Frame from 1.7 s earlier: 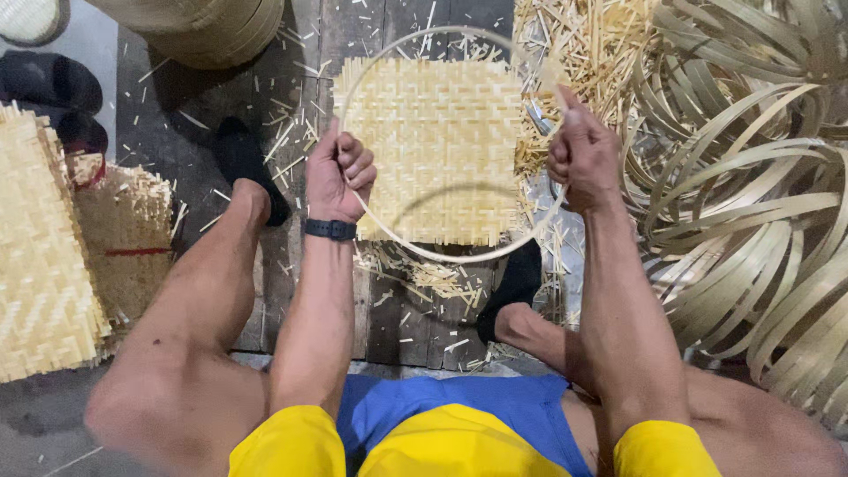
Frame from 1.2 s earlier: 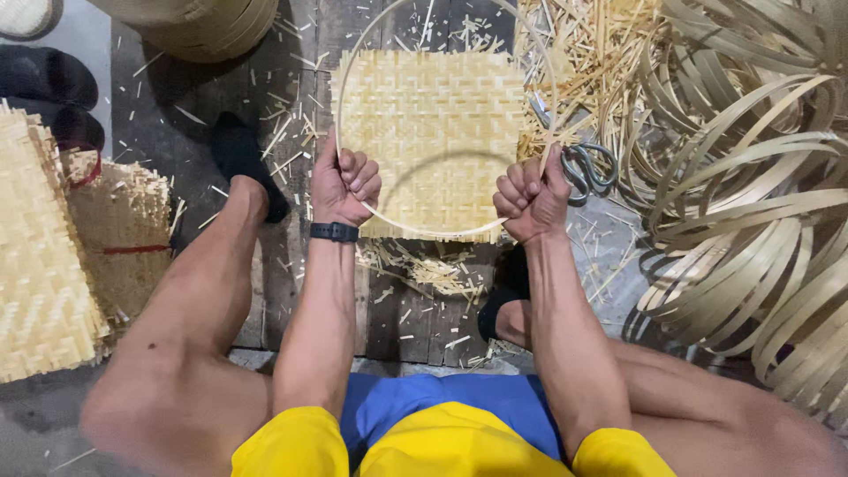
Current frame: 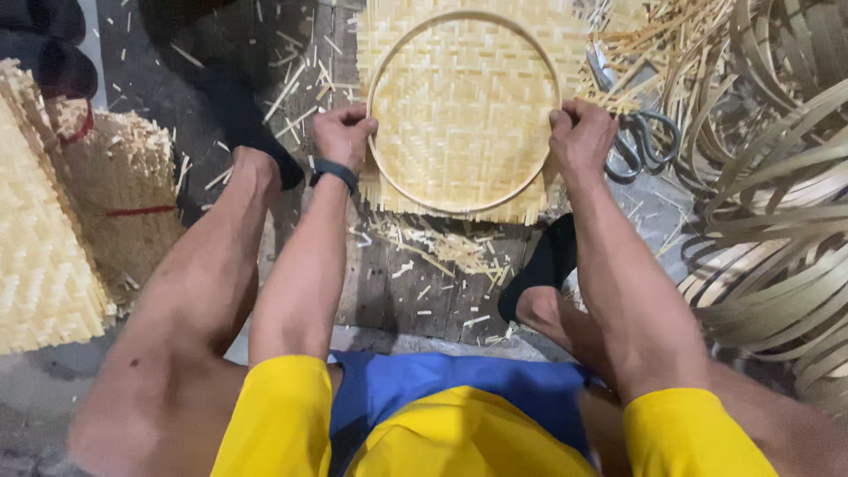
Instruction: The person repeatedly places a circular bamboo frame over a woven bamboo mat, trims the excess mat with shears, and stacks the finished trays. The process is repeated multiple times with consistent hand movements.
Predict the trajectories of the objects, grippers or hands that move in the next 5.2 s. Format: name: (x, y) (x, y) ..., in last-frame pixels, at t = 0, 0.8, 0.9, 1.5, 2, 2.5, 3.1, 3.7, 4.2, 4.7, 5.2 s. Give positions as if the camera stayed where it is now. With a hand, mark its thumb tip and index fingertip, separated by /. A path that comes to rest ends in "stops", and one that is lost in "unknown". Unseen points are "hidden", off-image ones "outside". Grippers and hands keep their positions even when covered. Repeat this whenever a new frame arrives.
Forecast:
circular bamboo hoop: (464, 113) (464, 112) (463, 119) (465, 120) (459, 124) (464, 122) (467, 134) (468, 150) (469, 169) (471, 167) (478, 165)
woven bamboo mat: (466, 106) (466, 106) (466, 106) (467, 120) (462, 121) (465, 126) (465, 141) (466, 152) (465, 175) (465, 172) (479, 162)
left hand: (372, 124)/(368, 110) (373, 129)/(367, 116) (373, 131)/(366, 118) (455, 14)/(451, 17) (453, 15)/(446, 19) (466, 4)/(463, 8) (475, 8)/(460, 35) (505, 14)/(473, 41) (444, 20)/(426, 7) (396, 88)/(399, 130) (375, 149)/(366, 150)
right hand: (559, 114)/(563, 108) (559, 112)/(561, 108) (554, 113)/(560, 107) (451, 200)/(432, 151) (452, 202)/(431, 152) (540, 42)/(552, 50) (532, 21)/(530, 58) (545, 44)/(537, 90) (483, 12)/(491, 19) (416, 64)/(472, 64) (645, 212)/(658, 199)

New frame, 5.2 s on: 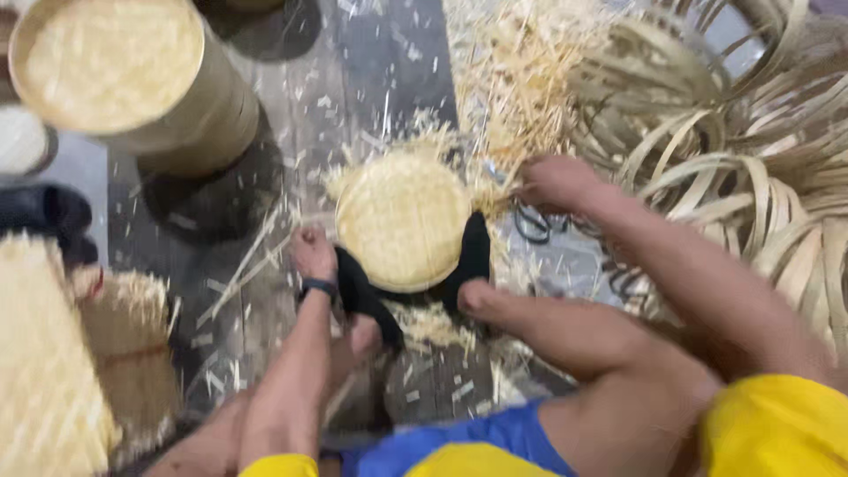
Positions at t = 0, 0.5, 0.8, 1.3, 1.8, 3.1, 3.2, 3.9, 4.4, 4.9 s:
circular bamboo hoop: (403, 223) (387, 231) (377, 202) (389, 218) (400, 215) stops
woven bamboo mat: (403, 220) (387, 228) (377, 202) (389, 216) (399, 216) stops
metal shears: (527, 212) (527, 212) (527, 212) (527, 212) (527, 212) (518, 243) (510, 173) (530, 214) (521, 219) (469, 224)
left hand: (316, 225)/(309, 231) (303, 232)/(312, 235) (282, 216)/(297, 216) (329, 210)/(312, 211) (384, 245)/(357, 211) (431, 235)/(421, 192) (432, 235)/(421, 192) (516, 203)/(521, 200) (490, 133)/(468, 113) (430, 240)/(416, 193)
right hand: (517, 204)/(524, 195) (454, 210)/(457, 215) (463, 168)/(440, 185) (444, 191)/(450, 182) (409, 214)/(402, 178) (528, 235)/(528, 233) (515, 188)/(521, 193) (560, 205)/(518, 219) (530, 225)/(513, 236) (479, 224)/(492, 214)

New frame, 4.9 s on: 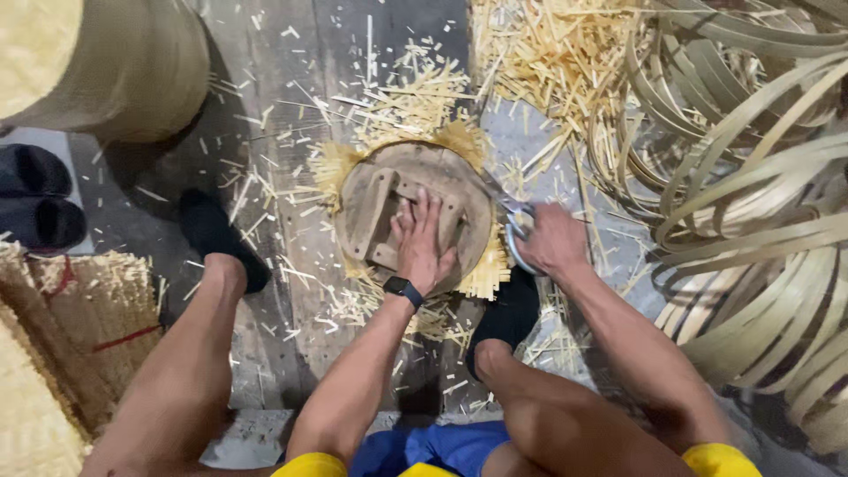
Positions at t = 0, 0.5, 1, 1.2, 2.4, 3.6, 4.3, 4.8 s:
circular bamboo hoop: (417, 216) (418, 221) (419, 223) (422, 227) (421, 233) (414, 236) stops
woven bamboo mat: (417, 216) (418, 221) (419, 223) (422, 227) (421, 233) (412, 236) stops
round wooden mold block: (417, 216) (418, 221) (419, 222) (422, 225) (421, 231) (414, 236) stops
metal shears: (514, 215) (519, 200) (528, 195) (503, 183) (517, 188) (482, 181) (508, 192) (524, 191)
left hand: (451, 252)/(433, 195) (441, 267)/(445, 205) (429, 279)/(451, 221) (429, 279)/(454, 223) (441, 288)/(439, 228) (460, 264)/(428, 205) (436, 290)/(452, 234) (460, 254)/(414, 216)
right hand: (520, 230)/(540, 214) (529, 209)/(540, 196) (534, 206)/(547, 190) (503, 194)/(532, 165) (525, 199)/(543, 176) (498, 198)/(516, 175) (515, 202)/(533, 178) (521, 198)/(540, 169)

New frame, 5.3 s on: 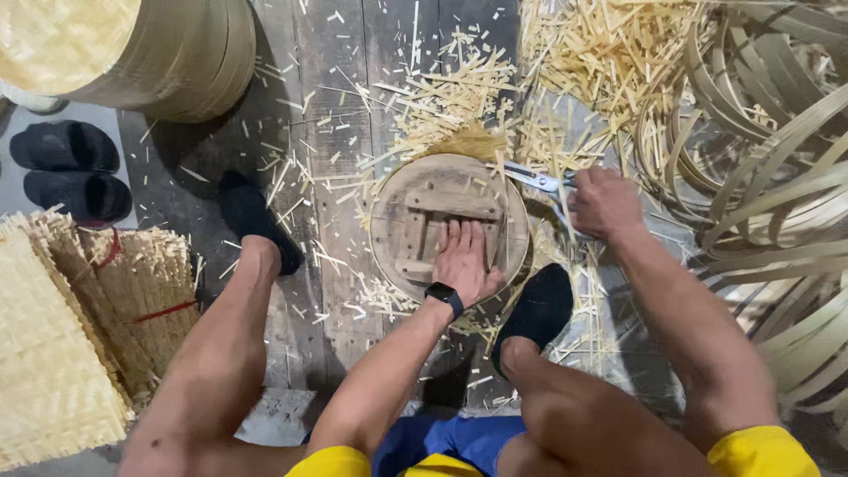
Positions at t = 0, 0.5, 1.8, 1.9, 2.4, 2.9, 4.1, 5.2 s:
metal shears: (554, 187) (550, 184) (545, 183) (527, 177) (559, 162) (553, 205) (580, 177) (598, 179)
left hand: (494, 272)/(473, 223) (483, 285)/(480, 230) (450, 308)/(478, 256) (450, 307)/(479, 256) (450, 297)/(462, 259) (486, 252)/(462, 224) (447, 150)/(437, 135) (415, 172)/(407, 168)
right hand: (565, 194)/(577, 180) (557, 195)/(575, 170) (557, 190)/(570, 168) (535, 190)/(554, 160) (580, 171)/(588, 165) (555, 223)/(584, 200) (585, 192)/(602, 183) (557, 225)/(557, 226)

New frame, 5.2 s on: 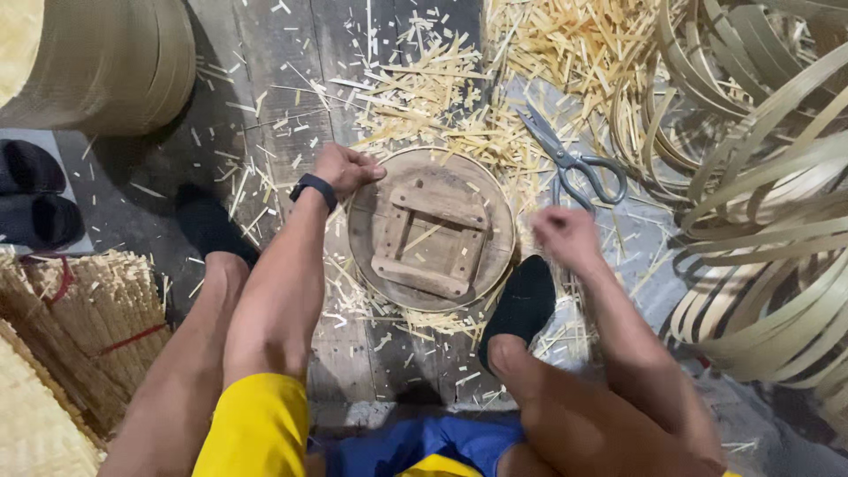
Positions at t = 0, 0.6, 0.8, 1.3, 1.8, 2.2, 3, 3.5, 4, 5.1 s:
circular bamboo hoop: (432, 229) (430, 226) (432, 213) (428, 195) (408, 202) (426, 196) (362, 186) (419, 201) (412, 200) (124, 18)
woven bamboo mat: hidden hidden hidden hidden hidden (423, 197) (363, 189) (422, 204) (413, 203) (124, 18)
round wooden mold block: (432, 231) (432, 226) (435, 212) (429, 195) (414, 192) (456, 213) (481, 218) hidden hidden (384, 189)
left hand: (383, 171)/(374, 167) (361, 243)/(363, 256) (363, 237)/(362, 248) (430, 275)/(427, 277) (401, 269)/(384, 266) (405, 268)/(373, 219) (240, 176)/(270, 173) (367, 204)/(329, 186) (325, 259)/(332, 261) (163, 144)/(171, 128)
right hand: (532, 219)/(533, 219) (505, 241)/(510, 228) (509, 223)/(518, 208) (506, 225)/(514, 220) (419, 254)/(441, 197) (484, 205)/(444, 180) (528, 209)/(484, 212) (521, 234)/(526, 240) (495, 226)/(502, 207) (493, 249)/(491, 236)

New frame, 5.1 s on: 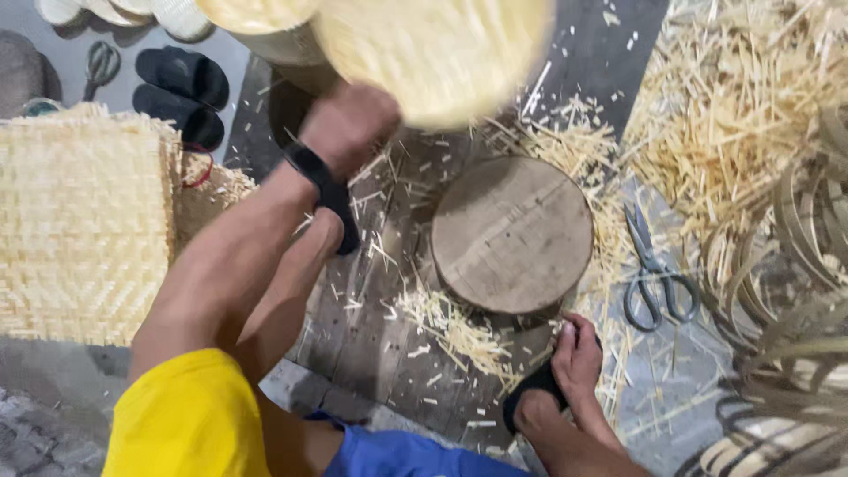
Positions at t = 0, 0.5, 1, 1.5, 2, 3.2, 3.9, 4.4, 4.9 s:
circular bamboo hoop: (435, 40) outside (263, 2) (263, 2) (263, 2) hidden hidden hidden hidden
woven bamboo mat: (435, 40) outside (263, 2) (263, 2) (263, 2) hidden hidden hidden hidden
woven bamboo mat: (80, 228) (80, 228) (80, 228) (53, 235) outside (515, 243) (563, 272) (514, 241) (532, 252)
left hand: (372, 126)/(387, 118) (282, 46)/(288, 25) (270, 76)/(239, 24) (175, 237)/(132, 248) outside (437, 234)/(432, 224) (525, 332)/(528, 330) (446, 237)/(437, 225) (451, 237)/(425, 209)
right hand: (567, 327)/(567, 315) (563, 325)/(564, 315) (566, 327)/(566, 319) (569, 325)/(568, 318) (577, 330)/(574, 323) (574, 286)/(597, 281) (503, 296)/(519, 255) (501, 299)/(519, 259) outside

